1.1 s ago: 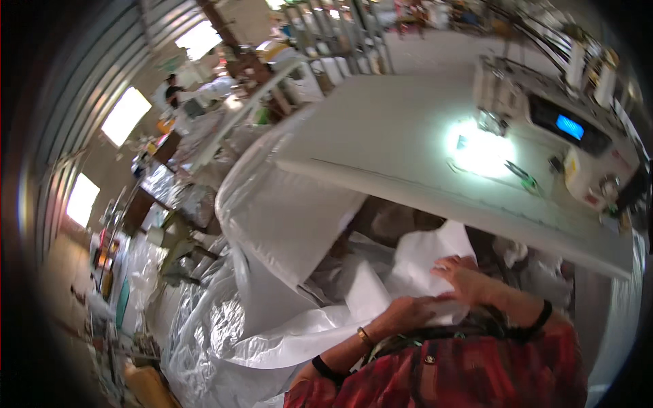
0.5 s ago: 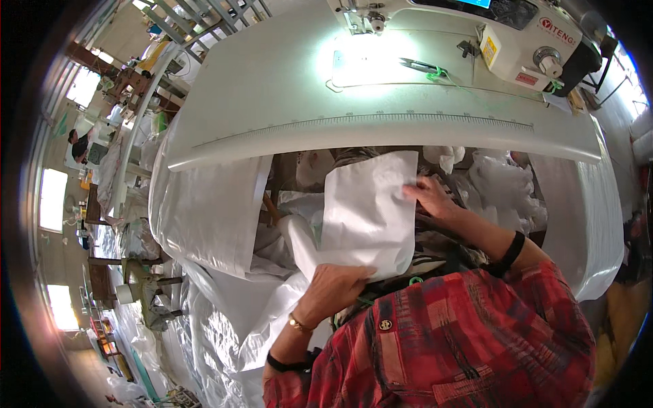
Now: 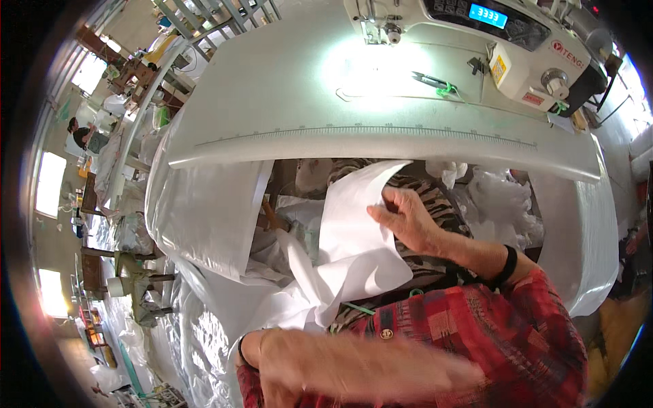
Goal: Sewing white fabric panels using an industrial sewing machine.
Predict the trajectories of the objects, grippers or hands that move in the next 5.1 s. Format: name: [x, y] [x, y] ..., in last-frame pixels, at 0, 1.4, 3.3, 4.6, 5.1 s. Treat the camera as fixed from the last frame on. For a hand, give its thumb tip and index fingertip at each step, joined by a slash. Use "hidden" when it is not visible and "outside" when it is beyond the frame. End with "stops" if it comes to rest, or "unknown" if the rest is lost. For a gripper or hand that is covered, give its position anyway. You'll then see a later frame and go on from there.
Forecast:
white woven fabric panel: [352, 237] [322, 242] [297, 202] [314, 200] [310, 203]
left hand: outside/[422, 385] [340, 244]/[328, 253] unknown
right hand: [369, 210]/[389, 217] [343, 245]/[344, 229] [494, 284]/[497, 279] [264, 111]/[258, 88] [268, 122]/[263, 92]

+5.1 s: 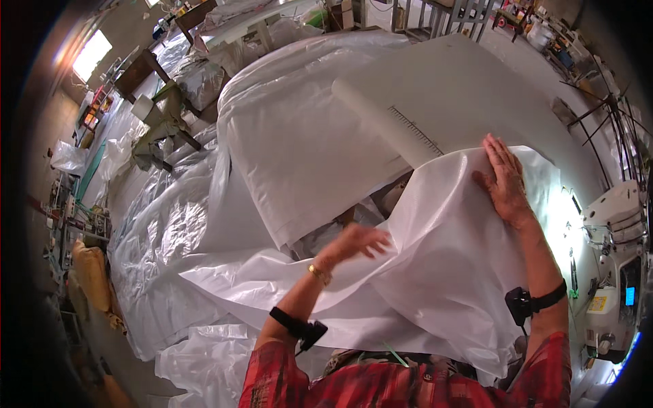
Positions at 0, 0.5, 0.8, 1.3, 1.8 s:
white woven fabric panel: [434, 270] [423, 261] [428, 259] [447, 259] [428, 234]
left hand: [377, 237]/[385, 234] [316, 164]/[306, 160] [323, 155]/[308, 145] [478, 188]/[479, 173] [454, 125]/[444, 100]
right hand: [473, 173]/[488, 140] [479, 176]/[489, 142] [471, 174]/[483, 144] [482, 135]/[481, 122] [499, 381]/[493, 376]

